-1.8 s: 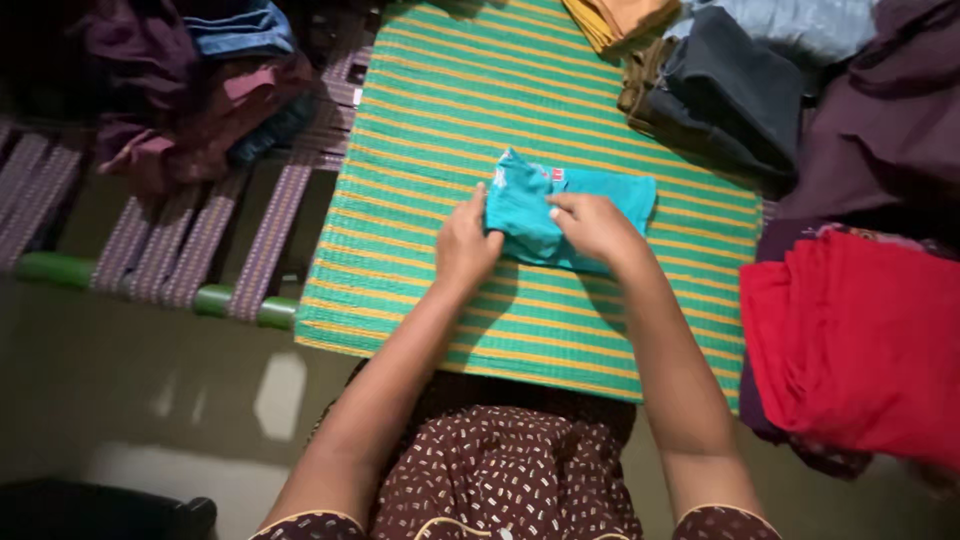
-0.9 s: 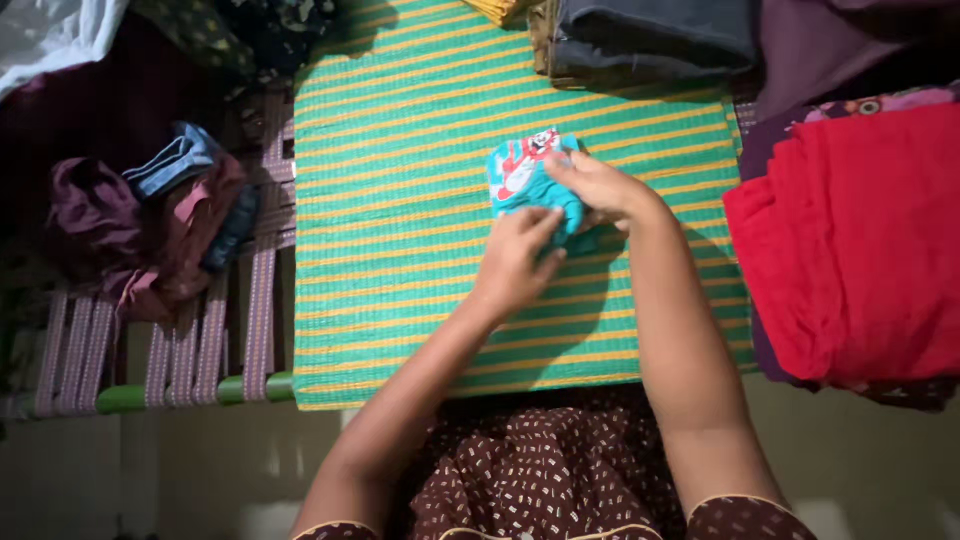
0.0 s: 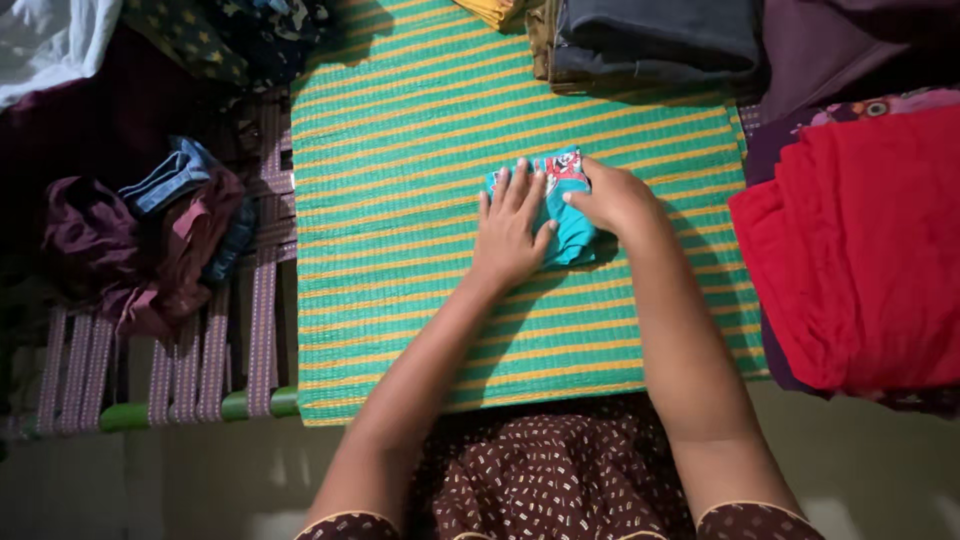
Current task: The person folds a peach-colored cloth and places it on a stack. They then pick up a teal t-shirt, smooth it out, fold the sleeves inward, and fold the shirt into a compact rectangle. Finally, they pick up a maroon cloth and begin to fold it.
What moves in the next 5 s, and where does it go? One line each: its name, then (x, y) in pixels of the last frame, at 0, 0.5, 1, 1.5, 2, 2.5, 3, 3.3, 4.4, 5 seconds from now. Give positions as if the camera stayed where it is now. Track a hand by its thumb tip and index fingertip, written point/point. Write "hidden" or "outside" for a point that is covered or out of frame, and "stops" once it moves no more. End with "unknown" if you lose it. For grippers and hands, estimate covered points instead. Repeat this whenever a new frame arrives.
teal printed t-shirt: (549, 207) (535, 213) (532, 214) (543, 215) (539, 205) (512, 181) (508, 62) outside outside outside
left hand: (555, 224)/(541, 168) (537, 217)/(491, 168) (525, 234)/(493, 171) (499, 210)/(484, 181) (504, 192)/(516, 181) (474, 193)/(486, 160) (452, 147)/(460, 129) (454, 150)/(467, 135) (458, 151)/(468, 137) (467, 144)/(472, 131)
right hand: (564, 195)/(580, 159) (508, 209)/(517, 166) (512, 213)/(519, 167) (543, 288)/(547, 241) (567, 250)/(583, 212) (534, 209)/(525, 196) (519, 56)/(525, 6) outside outside outside

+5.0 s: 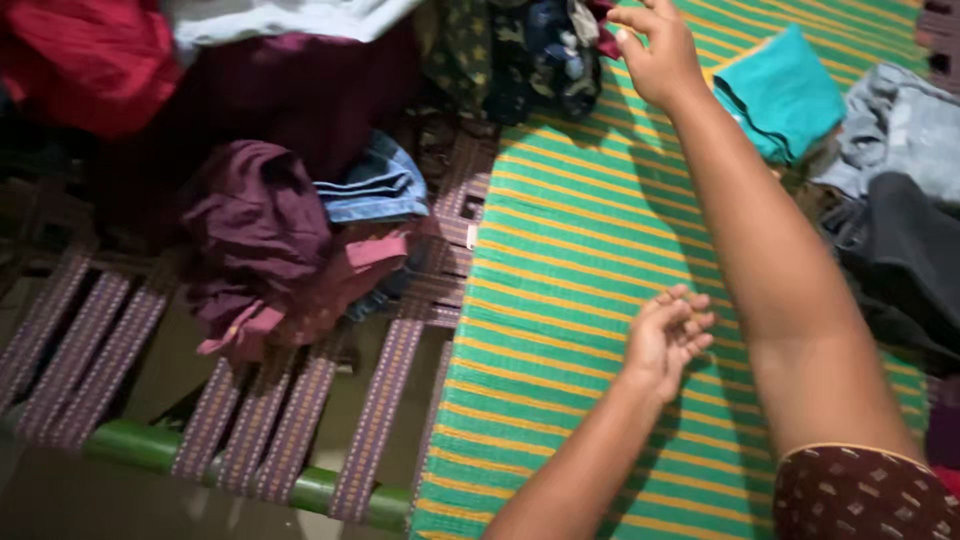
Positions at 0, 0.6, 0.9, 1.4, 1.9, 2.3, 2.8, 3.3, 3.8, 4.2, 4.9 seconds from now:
maroon garment: (607, 30) outside (795, 193) (671, 350) (725, 328) (787, 346) (749, 344) (768, 336) (794, 361) (747, 345) (735, 335)
left hand: (678, 302)/(682, 289) (685, 298)/(685, 285) (666, 284)/(657, 268) (642, 324)/(644, 312) (619, 303)/(615, 292) (738, 358)/(735, 339) (672, 330)/(676, 322) (566, 278)/(599, 269) (661, 315)/(668, 292) (666, 321)/(660, 305) (701, 361)/(723, 324)
right hand: (622, 40)/(617, 20) outside outside (747, 403)/(768, 354) (752, 352)/(730, 335) (784, 364)/(760, 355) (790, 356)/(774, 375) (890, 363)/(901, 348) (744, 405)/(747, 390) (713, 366)/(744, 325) (693, 363)/(724, 322)

